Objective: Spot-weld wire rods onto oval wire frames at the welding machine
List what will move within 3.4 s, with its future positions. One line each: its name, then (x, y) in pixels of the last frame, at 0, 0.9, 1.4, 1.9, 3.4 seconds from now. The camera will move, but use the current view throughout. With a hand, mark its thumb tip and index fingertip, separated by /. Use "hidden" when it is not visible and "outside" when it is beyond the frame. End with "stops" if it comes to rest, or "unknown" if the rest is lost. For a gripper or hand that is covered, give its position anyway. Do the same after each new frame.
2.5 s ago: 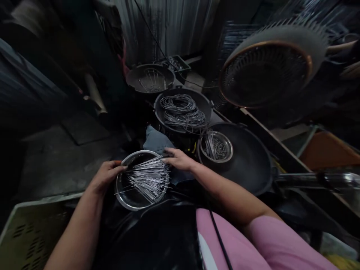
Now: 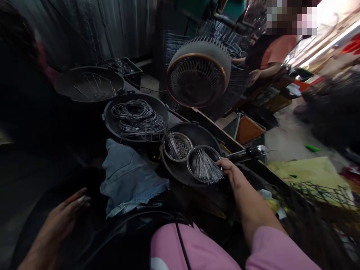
left hand: (87, 198)/(86, 191) (100, 194)/(98, 188) (110, 229)/(101, 213) (113, 256)/(127, 236) outside
right hand: (216, 165)/(215, 161) (213, 159)/(209, 155) (170, 149)/(167, 143) (174, 203)/(173, 207) unknown

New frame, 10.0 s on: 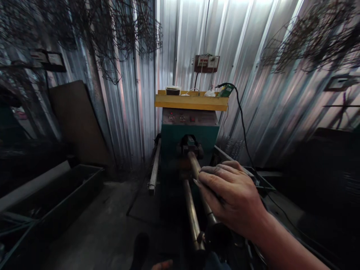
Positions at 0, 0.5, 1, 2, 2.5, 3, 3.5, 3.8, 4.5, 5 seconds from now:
right hand: (202, 184)/(197, 182) (254, 196)/(261, 177) outside outside unknown

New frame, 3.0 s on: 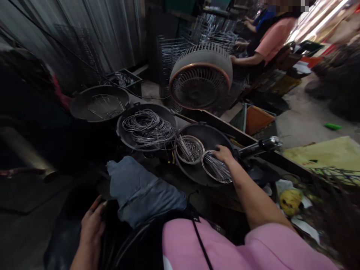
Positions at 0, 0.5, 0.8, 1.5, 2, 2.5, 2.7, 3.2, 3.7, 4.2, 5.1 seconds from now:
oval wire rack with crossbars: (166, 146) (169, 146) (179, 130) (135, 191) (134, 195) (136, 199) (135, 199) (136, 195) (139, 190) (139, 187) (138, 185)
oval wire ring: hidden hidden hidden hidden hidden hidden (144, 128) (141, 122) (139, 126) (122, 204) (126, 203)
left hand: (108, 203)/(103, 194) (99, 210)/(95, 201) (98, 217)/(96, 204) (91, 227)/(98, 212) (97, 231)/(100, 216) (96, 223)/(101, 210) (96, 223)/(100, 210) (97, 227)/(98, 213) (98, 226)/(101, 211) (84, 231)/(100, 216) (100, 235)/(99, 215)
right hand: (210, 151)/(212, 147) (174, 144)/(175, 147) (175, 149)/(176, 146) (152, 186)/(144, 192) (151, 171)/(146, 169) (147, 125)/(151, 125) (149, 123)/(152, 123) (145, 115)/(146, 115) (150, 112)/(152, 110) (127, 177)/(132, 170) (136, 174)/(140, 168)

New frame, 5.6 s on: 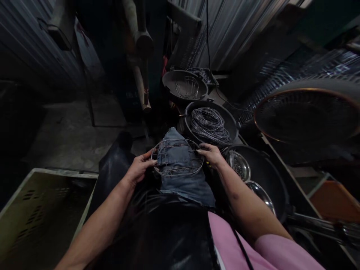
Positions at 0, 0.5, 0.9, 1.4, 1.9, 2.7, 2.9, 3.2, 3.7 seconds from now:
left hand: (157, 162)/(156, 150) (156, 164)/(156, 152) (156, 165)/(157, 153) (155, 167)/(155, 154) (161, 176)/(159, 162) (152, 157)/(153, 154) (150, 157)/(152, 154) (151, 153)/(154, 151) (155, 150)/(157, 149)
right hand: (196, 151)/(198, 146) (200, 161)/(199, 153) (200, 166)/(199, 153) (199, 167)/(199, 159) (196, 167)/(198, 160) (195, 148)/(195, 152) (195, 148)/(195, 152) (199, 130)/(199, 133) (211, 105)/(216, 105)

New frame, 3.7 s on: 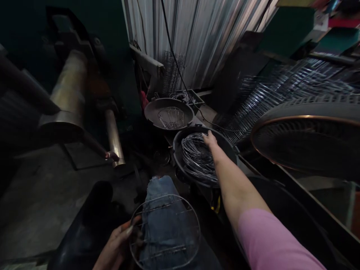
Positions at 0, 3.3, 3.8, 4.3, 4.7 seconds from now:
oval wire rack with crossbars: (165, 232) (165, 236) (170, 235) (159, 228) (149, 239)
oval wire ring: (165, 232) (165, 236) (170, 235) (159, 228) (149, 239)
left hand: (135, 228)/(140, 218) (138, 259)/(142, 227) (137, 254)/(139, 228) (125, 247)/(127, 221) (117, 263)/(120, 229)
right hand: (202, 135)/(207, 133) (296, 246)/(297, 242) unknown

